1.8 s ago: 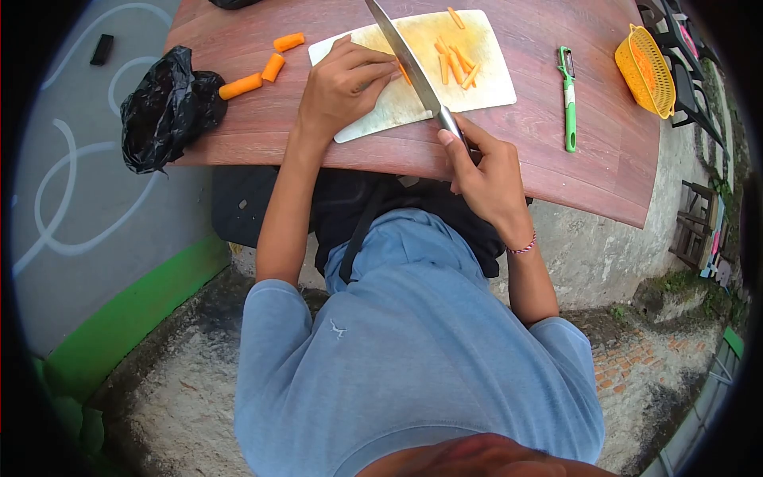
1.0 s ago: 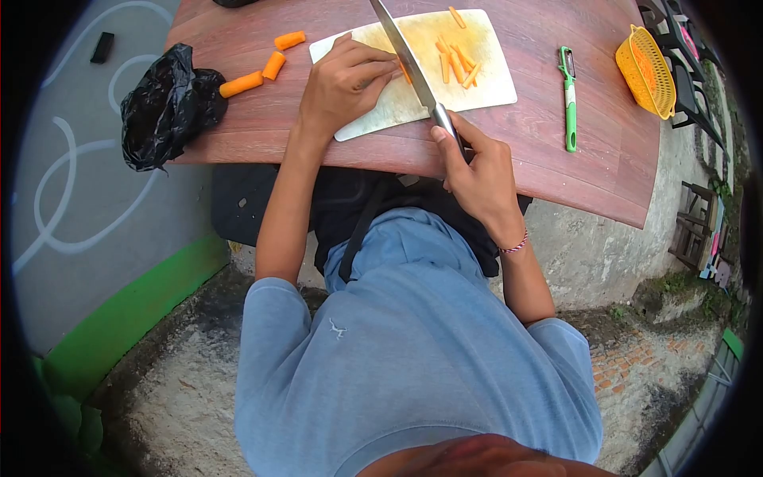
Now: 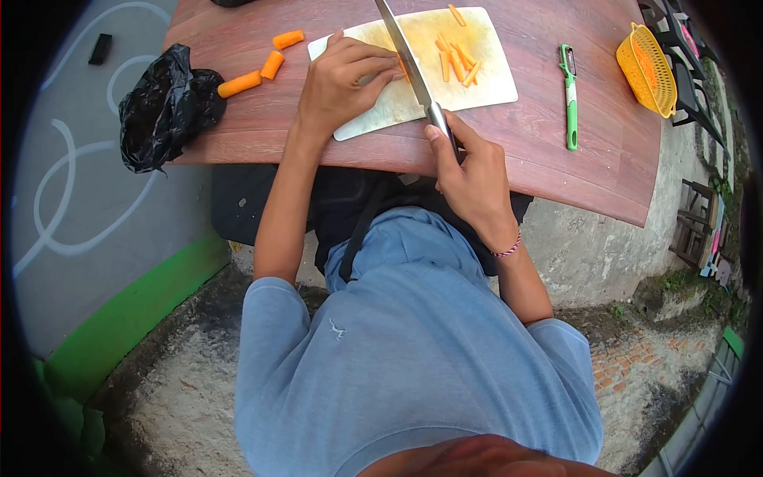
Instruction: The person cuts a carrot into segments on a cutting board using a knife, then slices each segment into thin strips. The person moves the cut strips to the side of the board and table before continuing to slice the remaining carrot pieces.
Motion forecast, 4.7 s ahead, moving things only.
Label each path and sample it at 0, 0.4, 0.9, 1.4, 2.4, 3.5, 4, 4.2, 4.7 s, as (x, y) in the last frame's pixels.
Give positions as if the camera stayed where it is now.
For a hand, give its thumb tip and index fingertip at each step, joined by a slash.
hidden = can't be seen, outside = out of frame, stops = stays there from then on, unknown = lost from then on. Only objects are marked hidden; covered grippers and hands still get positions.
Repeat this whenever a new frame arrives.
steel kitchen knife: (420, 82) (416, 79) (414, 76) (443, 85) (408, 91) (529, 84) (514, 81) (508, 82) (508, 78)
small carrot slice: (403, 70) (403, 70) (402, 70) (408, 70) (432, 77) hidden hidden hidden hidden
bunch of carrot sticks: (457, 62) (457, 62) (457, 62) (457, 62) (457, 62) (470, 59) (426, 75) (424, 77) (434, 94)
left hand: (395, 73)/(394, 62) (395, 73)/(395, 62) (397, 72)/(392, 58) (398, 74)/(399, 64) (428, 114)/(424, 75) (483, 93)/(490, 68) (423, 84)/(426, 74) (424, 75)/(424, 60) (464, 37)/(455, 4)
right hand: (431, 131)/(435, 121) (427, 123)/(432, 114) (427, 116)/(434, 110) (462, 145)/(465, 133) (444, 161)/(446, 120) (534, 141)/(536, 120) (528, 140)/(530, 121) (523, 140)/(524, 118) (524, 131)/(523, 112)

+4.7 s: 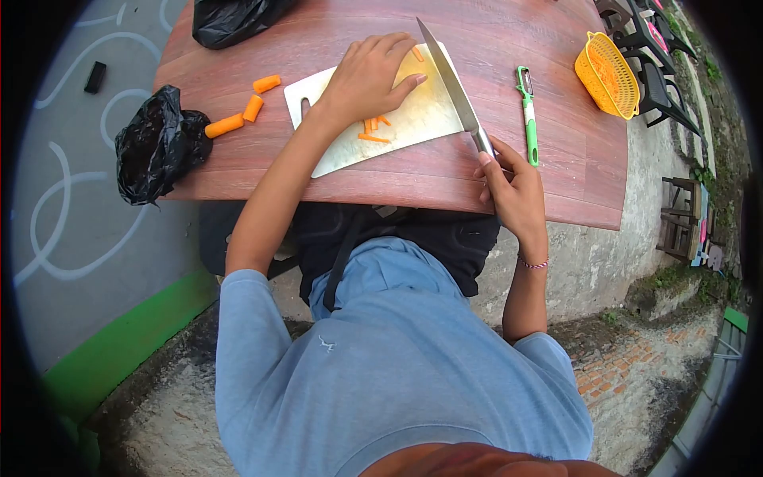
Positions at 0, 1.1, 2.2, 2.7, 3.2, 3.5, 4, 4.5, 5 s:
steel kitchen knife: (464, 107) (471, 106) (460, 3) (477, 41) (467, 129) (459, 125) (457, 127) stops
yellow plastic basket of shredded carrot: (607, 76) (607, 76) (516, 9) (496, 37) stops
thin carrot stick: (417, 54) (426, 70) (435, 94) (433, 92) (434, 98) stops
left hand: (421, 73)/(413, 42) (421, 83)/(421, 63) (435, 108)/(433, 83) (431, 105)/(428, 84) (420, 109)/(427, 92) (423, 118)/(430, 97) stops
right hand: (480, 155)/(481, 137) (481, 159)/(481, 141) (505, 36)/(509, 37) (515, 97)/(528, 100) (484, 187)/(488, 164) (478, 181)/(481, 159) (477, 181)/(483, 160) (476, 185)/(482, 163) (472, 188)/(479, 168)

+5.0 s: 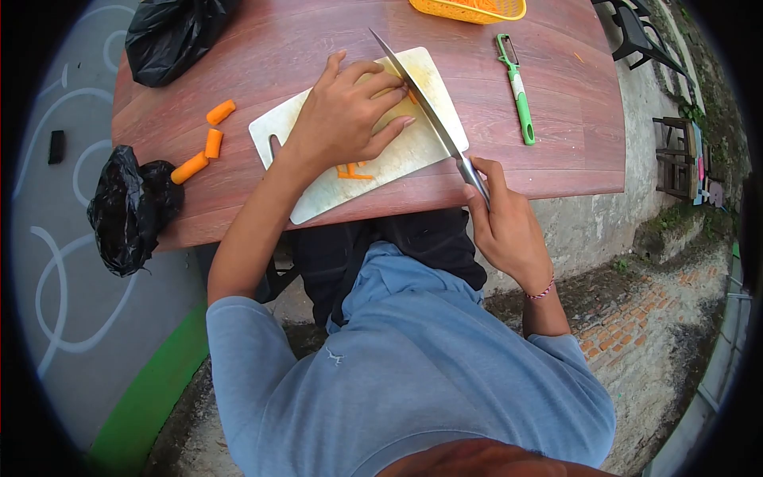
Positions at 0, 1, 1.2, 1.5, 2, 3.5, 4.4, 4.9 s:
steel kitchen knife: (438, 124) (442, 127) (443, 129) (434, 123) (432, 117) (419, 98) (432, 118) (430, 118)
right hand: (468, 188)/(472, 163) (475, 190)/(477, 162) (476, 194)/(477, 166) (460, 179)/(465, 154) (459, 175)/(465, 151) (445, 152)/(452, 130) (463, 177)/(467, 152) (457, 177)/(463, 154)

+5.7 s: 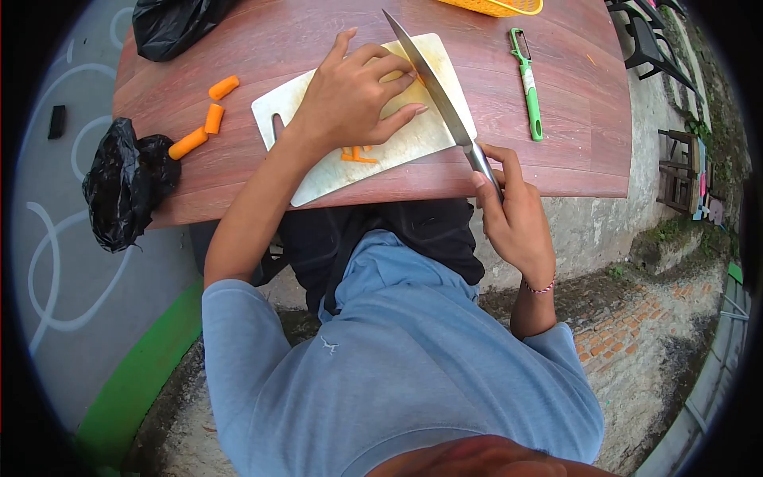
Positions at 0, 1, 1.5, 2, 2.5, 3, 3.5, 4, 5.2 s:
steel kitchen knife: (448, 113) (433, 107) (430, 108) (423, 111) (423, 113) (422, 119) (425, 109) (415, 103) (417, 115)
thin carrot stick: (418, 79) (425, 83) (432, 88) (427, 90) (423, 84) stops
carrot stick: hidden hidden hidden hidden (335, 116) (342, 120) (391, 94) stops
left hand: (413, 106)/(411, 77) (415, 119)/(417, 87) (431, 139)/(420, 85) (427, 136)/(422, 81) (350, 124)/(343, 103) (352, 126)/(342, 113) (388, 81)/(377, 67) (393, 110)/(384, 92) (388, 115)/(389, 98)
right hand: (477, 175)/(482, 150) (460, 176)/(465, 137) (457, 180)/(460, 137) (449, 186)/(452, 140) (456, 183)/(459, 151) (454, 183)/(459, 149) (455, 175)/(455, 146) (439, 164)/(442, 138) (440, 178)/(445, 149)

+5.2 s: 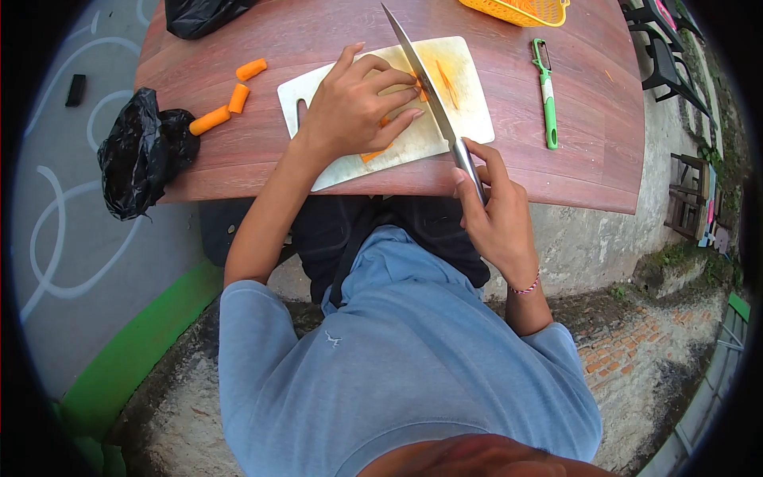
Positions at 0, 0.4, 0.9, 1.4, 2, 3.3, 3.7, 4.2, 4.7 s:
right hand: (457, 175)/(464, 147) (446, 158)/(456, 133) (459, 175)/(468, 151) (459, 176)/(465, 152) (458, 186)/(467, 163) (454, 175)/(463, 153) (446, 169)/(458, 146) (452, 168)/(462, 144) (454, 169)/(463, 147)

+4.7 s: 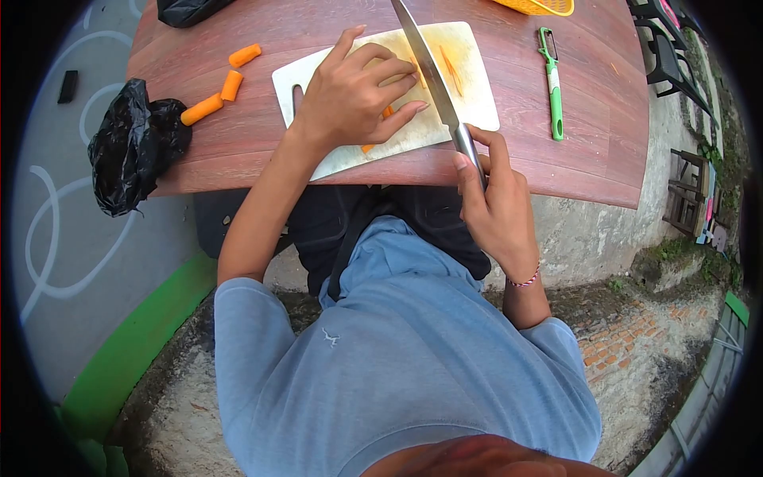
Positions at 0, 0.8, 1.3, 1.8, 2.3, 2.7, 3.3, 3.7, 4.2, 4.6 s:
steel kitchen knife: (441, 95) (428, 75) (450, 95) (433, 90) (453, 85) (440, 92) (440, 91) (433, 86) stops
carrot stick: (420, 76) (420, 76) (421, 75) (427, 72) (433, 69) stops
carrot stick: hidden hidden hidden (384, 108) (384, 108) (386, 103) (408, 69) stops
left hand: (419, 106)/(411, 78) (415, 104)/(414, 78) (413, 102)/(416, 75) (378, 61)/(383, 51) (378, 109)/(372, 90) (387, 111)/(376, 97) (389, 64)/(390, 51) (405, 83)/(397, 72) (408, 84)/(402, 76) (407, 84)/(403, 77)
right hand: (458, 159)/(467, 136) (444, 135)/(454, 114) (466, 157)/(476, 132) (455, 151)/(463, 126) (470, 148)/(479, 125) (462, 156)/(472, 126) (464, 156)/(470, 129) (457, 150)/(462, 127) stops

